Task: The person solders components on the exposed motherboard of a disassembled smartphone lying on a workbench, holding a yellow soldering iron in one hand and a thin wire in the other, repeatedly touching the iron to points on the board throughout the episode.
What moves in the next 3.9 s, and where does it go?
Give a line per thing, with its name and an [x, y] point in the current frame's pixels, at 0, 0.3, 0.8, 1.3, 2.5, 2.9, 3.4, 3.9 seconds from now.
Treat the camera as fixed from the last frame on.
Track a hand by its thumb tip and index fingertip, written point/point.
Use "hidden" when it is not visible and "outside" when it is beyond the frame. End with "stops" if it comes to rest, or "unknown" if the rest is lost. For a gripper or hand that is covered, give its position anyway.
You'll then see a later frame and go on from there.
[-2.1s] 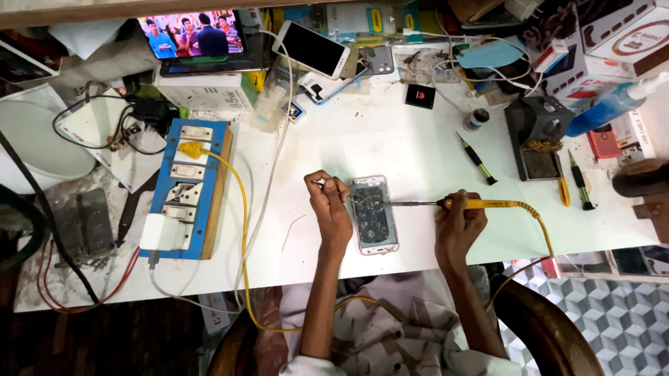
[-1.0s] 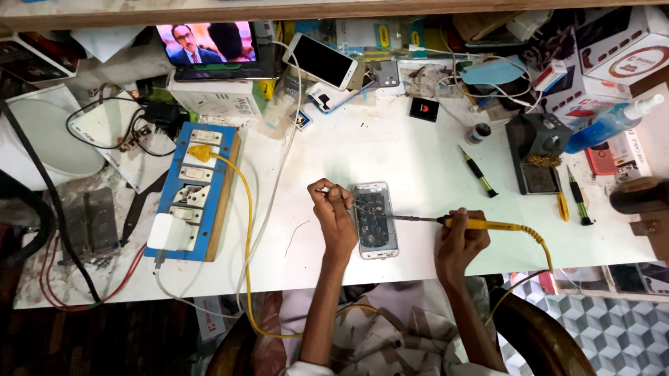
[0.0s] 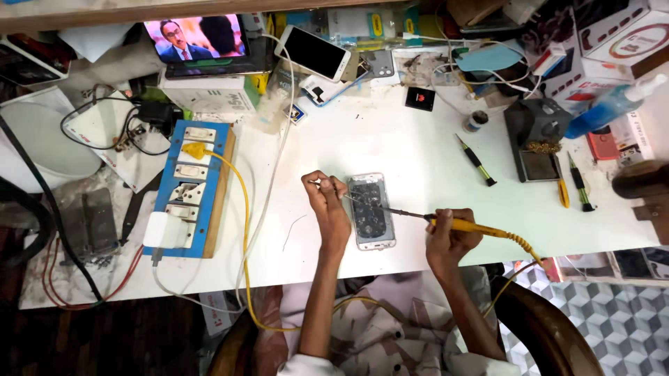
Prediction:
yellow soldering iron: [444, 221] [446, 225] [443, 225] [439, 235] [445, 223] [443, 225] [447, 224] [457, 217]
right hand: [447, 209]/[443, 217] [448, 212]/[445, 219] [444, 214]/[445, 218] [434, 222]/[436, 231] [449, 211]/[443, 217] [441, 213]/[444, 219] [448, 214]/[445, 219] [451, 208]/[453, 203]

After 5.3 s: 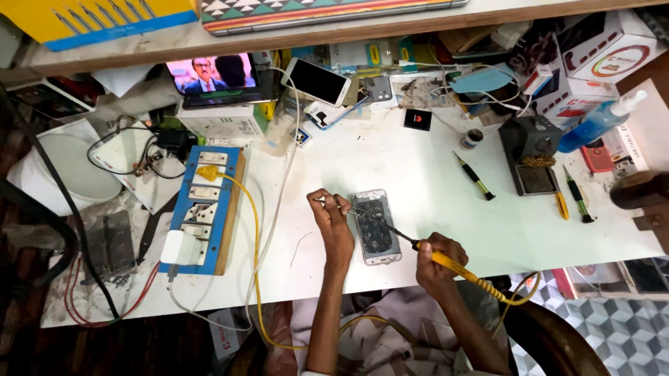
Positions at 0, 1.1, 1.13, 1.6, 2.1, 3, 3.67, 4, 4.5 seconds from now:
yellow soldering iron: [431, 254] [417, 268] [416, 267] [411, 279] [466, 239] [456, 235] [425, 283] stops
right hand: [423, 240]/[432, 246] [405, 251]/[412, 258] [404, 250]/[410, 257] [402, 263]/[407, 269] [480, 235]/[460, 231] [466, 226]/[449, 231] [421, 270]/[423, 270] stops

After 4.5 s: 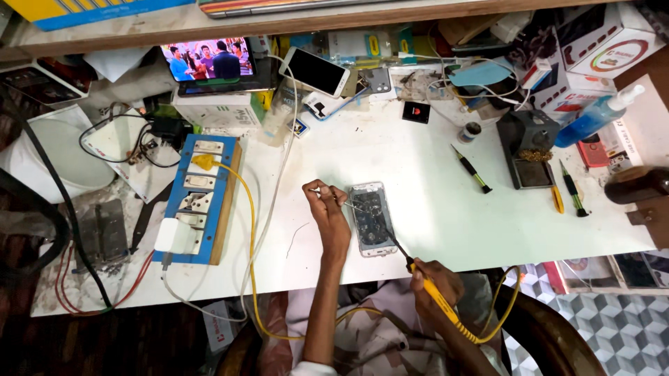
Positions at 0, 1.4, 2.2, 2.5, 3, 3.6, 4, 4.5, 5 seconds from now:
yellow soldering iron: [421, 277] [455, 218] [455, 224] [454, 225] [440, 247] [462, 254] [458, 222] stops
right hand: [417, 268]/[418, 260] [459, 208]/[451, 213] [458, 214]/[454, 218] [458, 216]/[453, 221] [431, 236]/[435, 246] [466, 249]/[461, 251] [467, 210]/[456, 220] [459, 207]/[450, 217] [464, 206]/[452, 215]

